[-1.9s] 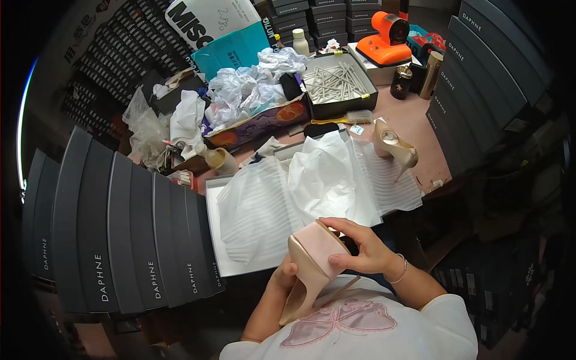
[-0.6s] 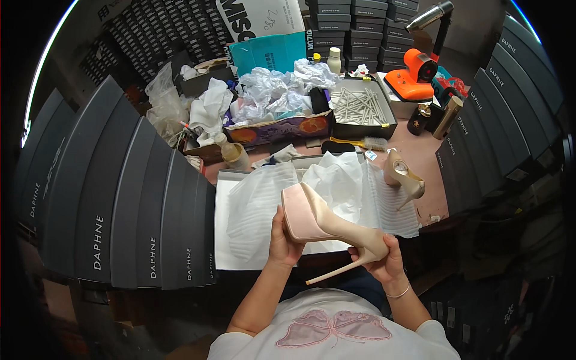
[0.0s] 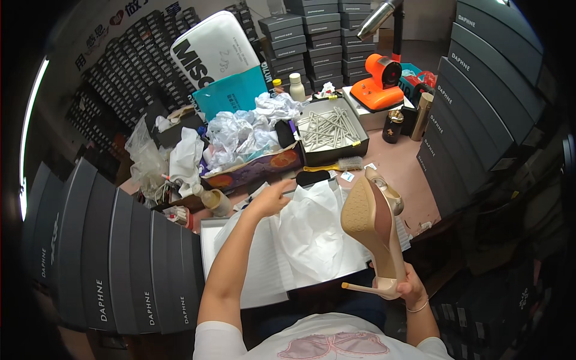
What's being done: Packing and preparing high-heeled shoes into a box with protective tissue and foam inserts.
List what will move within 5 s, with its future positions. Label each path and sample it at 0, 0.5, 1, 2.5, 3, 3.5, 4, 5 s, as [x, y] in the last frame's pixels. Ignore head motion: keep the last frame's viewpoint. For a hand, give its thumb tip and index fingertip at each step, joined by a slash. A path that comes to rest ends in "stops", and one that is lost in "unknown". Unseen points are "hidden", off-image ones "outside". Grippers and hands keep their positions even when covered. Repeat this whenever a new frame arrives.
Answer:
beige satin high-heeled shoe: [378, 234] [384, 235] [332, 269] [335, 266] [324, 274] hidden hidden hidden
white fabric shoe bag: [311, 225] [327, 154] [294, 211] [283, 240] [295, 233] [308, 238] [296, 220] [355, 232]
left hand: [290, 200]/[289, 184] [300, 173]/[287, 180] [269, 255]/[259, 258] [261, 267]/[257, 261] [295, 283]/[298, 276] [340, 326]/[345, 315] [280, 251]/[280, 237] [346, 285]/[338, 256]
right hand: [400, 288]/[377, 262] [417, 257]/[381, 247] [372, 299]/[352, 277] [349, 256]/[327, 253] [327, 267]/[314, 253] [304, 259]/[303, 233] [311, 282]/[311, 254] [381, 240]/[365, 224]

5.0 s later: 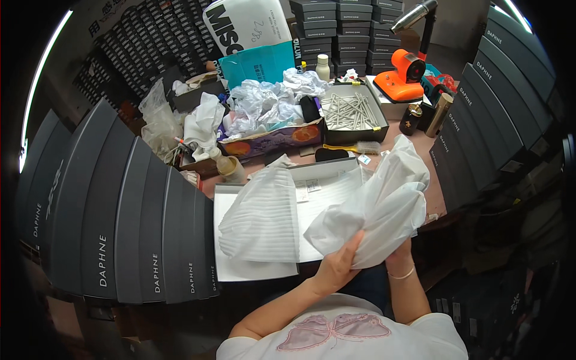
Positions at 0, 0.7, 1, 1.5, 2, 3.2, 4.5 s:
beige satin high-heeled shoe: [397, 179] [397, 179] [397, 179] [397, 179] [397, 179] [387, 170] [302, 250]
white fabric shoe bag: [376, 209] [329, 202] [314, 212] hidden hidden hidden hidden
white fabric shoe bag: hidden hidden hidden [267, 220] [267, 220] [294, 221] [259, 217]
white ribbed foam sheet: [288, 211] [288, 211] [275, 222] [346, 210] [339, 212] [380, 207] [380, 207]
left hand: [361, 262]/[359, 229] [301, 277]/[297, 266] [272, 255]/[271, 249] [342, 213]/[336, 202] [279, 209]/[259, 181] [266, 219]/[258, 207] [248, 239]/[238, 227]
right hand: [400, 219]/[384, 202] [332, 218]/[331, 204] [324, 237]/[330, 212] [340, 255]/[337, 237] [335, 242]/[341, 225] [387, 187]/[390, 160] [332, 255]/[315, 250]

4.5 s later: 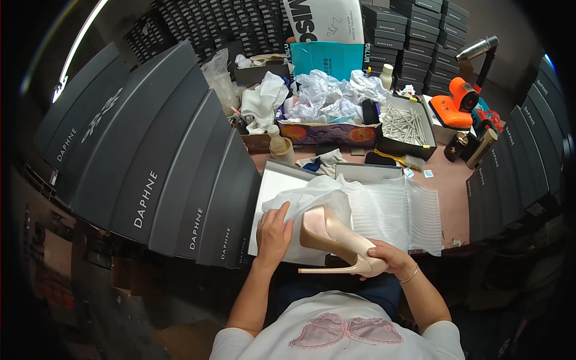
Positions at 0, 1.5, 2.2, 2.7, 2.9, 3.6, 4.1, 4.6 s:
white fabric shoe bag: [311, 198] [361, 206] [341, 175] [339, 201] [330, 208] [377, 193] [375, 194] [376, 200]
white ribbed foam sheet: [383, 214] [383, 214] [383, 214] [383, 214] [383, 214] [383, 214] [383, 214] [406, 209]
left hand: [292, 218]/[286, 204] [382, 292]/[398, 280] [319, 215]/[311, 198] [293, 214]/[284, 188] [283, 228]/[278, 193] [368, 204]/[369, 199] [372, 204]/[366, 195] [372, 243]/[374, 230]
right hand: [369, 251]/[351, 244] [346, 233]/[350, 210] [341, 256]/[349, 228] [321, 301]/[318, 297] [424, 241]/[420, 215] [375, 227]/[388, 201] [386, 236]/[389, 223] [417, 238]/[414, 240]

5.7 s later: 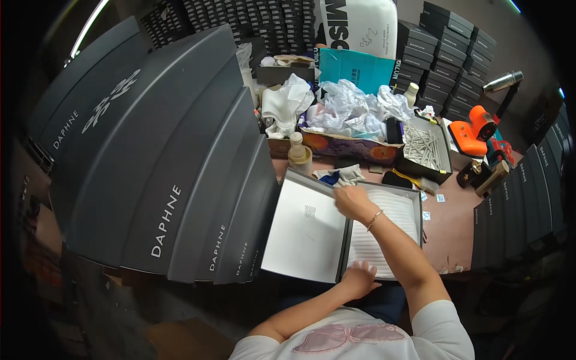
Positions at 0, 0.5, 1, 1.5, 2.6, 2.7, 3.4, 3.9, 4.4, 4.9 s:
gray shoebox base: [385, 232] [401, 235] [392, 237] [385, 239] hidden hidden hidden hidden hidden hidden
gray shoebox lid: [308, 227] [359, 206] [391, 227] [382, 233] hidden hidden hidden hidden hidden hidden
gray shoebox base: [167, 171] [167, 171] [167, 171] [167, 171] [167, 171] [167, 171] [167, 171] [141, 172] [365, 245] [368, 246]
gray shoebox lid: [115, 106] [115, 106] [115, 106] [115, 106] [115, 106] [115, 106] [115, 106] [130, 93] [368, 220] [368, 240]
left hand: [378, 286]/[371, 269] [366, 296]/[372, 280] [346, 226]/[344, 223] [335, 231]/[343, 237] unknown
right hand: [336, 200]/[338, 200] [344, 201]/[357, 199] [412, 231]/[414, 224] [409, 239]/[404, 236] unknown

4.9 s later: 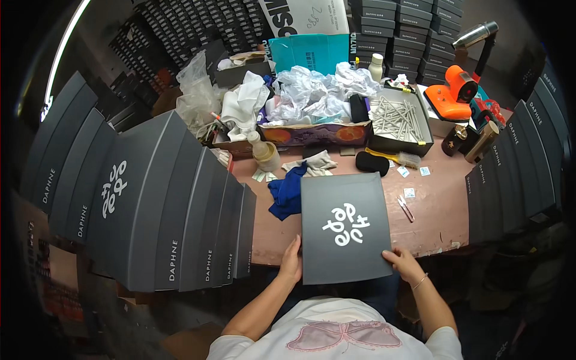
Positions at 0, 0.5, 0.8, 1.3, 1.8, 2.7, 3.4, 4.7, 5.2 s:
gray shoebox base: [346, 234] [365, 225] stops
gray shoebox lid: [345, 228] [333, 210] [267, 222] stops
white ribbed foam sheet: hidden hidden [349, 222] [399, 204] [398, 204] [317, 243] [281, 209] [387, 213] [387, 213]
shoe wrapped in white bag: hidden hidden hidden [356, 209] [351, 205] [423, 210] stops
white fabric shoe bag: hidden hidden hidden hidden hidden hidden [343, 242] [339, 234] [332, 219]
left hand: [297, 235]/[309, 232] [257, 254]/[253, 226] [300, 267]/[291, 246] [350, 263]/[352, 239] [344, 269]/[351, 244] [260, 269]/[285, 267] [287, 191]/[274, 178] [309, 233]/[306, 209] [275, 215]/[297, 204]
right hand: [384, 253]/[384, 251] [381, 237]/[372, 228] [342, 256]/[338, 221] [406, 262]/[404, 265] [352, 212]/[344, 193] [326, 215]/[328, 190] [386, 241]/[393, 229] [357, 251]/[353, 210] [327, 280]/[323, 271]

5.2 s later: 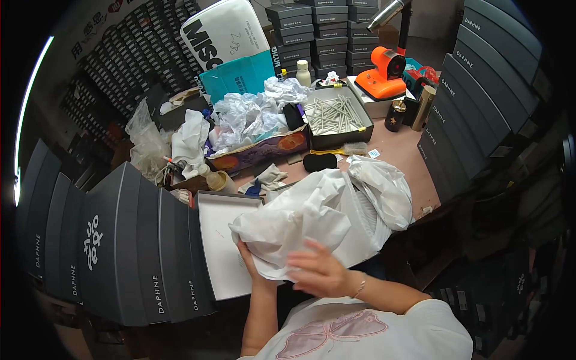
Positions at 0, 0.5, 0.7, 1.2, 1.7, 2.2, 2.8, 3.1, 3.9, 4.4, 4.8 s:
white fabric shoe bag: [292, 225] [280, 250] [288, 245] [305, 232] [266, 217] stops
beige satin high-heeled shoe: hidden hidden hidden [389, 182] [305, 224] [298, 217] [316, 219] [296, 215] [313, 242] [304, 241] [312, 245]
white shoe support stick: hidden hidden hidden [397, 188] hidden hidden hidden [364, 245] hidden hidden hidden
left hand: [238, 236]/[256, 221] [215, 242]/[235, 232] [213, 229]/[233, 222] [344, 254]/[335, 233] [314, 244]/[290, 223] [294, 226]/[290, 214] [321, 242]/[290, 204] [291, 222]/[293, 197] [289, 234]/[310, 224] [280, 230]/[308, 224] [293, 237]/[312, 230]
right hand: [299, 280]/[291, 272] [334, 262]/[318, 236] [367, 248]/[339, 230] [416, 215]/[415, 195] [322, 246]/[326, 243] [316, 236]/[322, 234] [326, 241]/[325, 241] [356, 247]/[361, 252] [315, 229]/[314, 225] [331, 222]/[333, 219] [308, 244]/[314, 235]

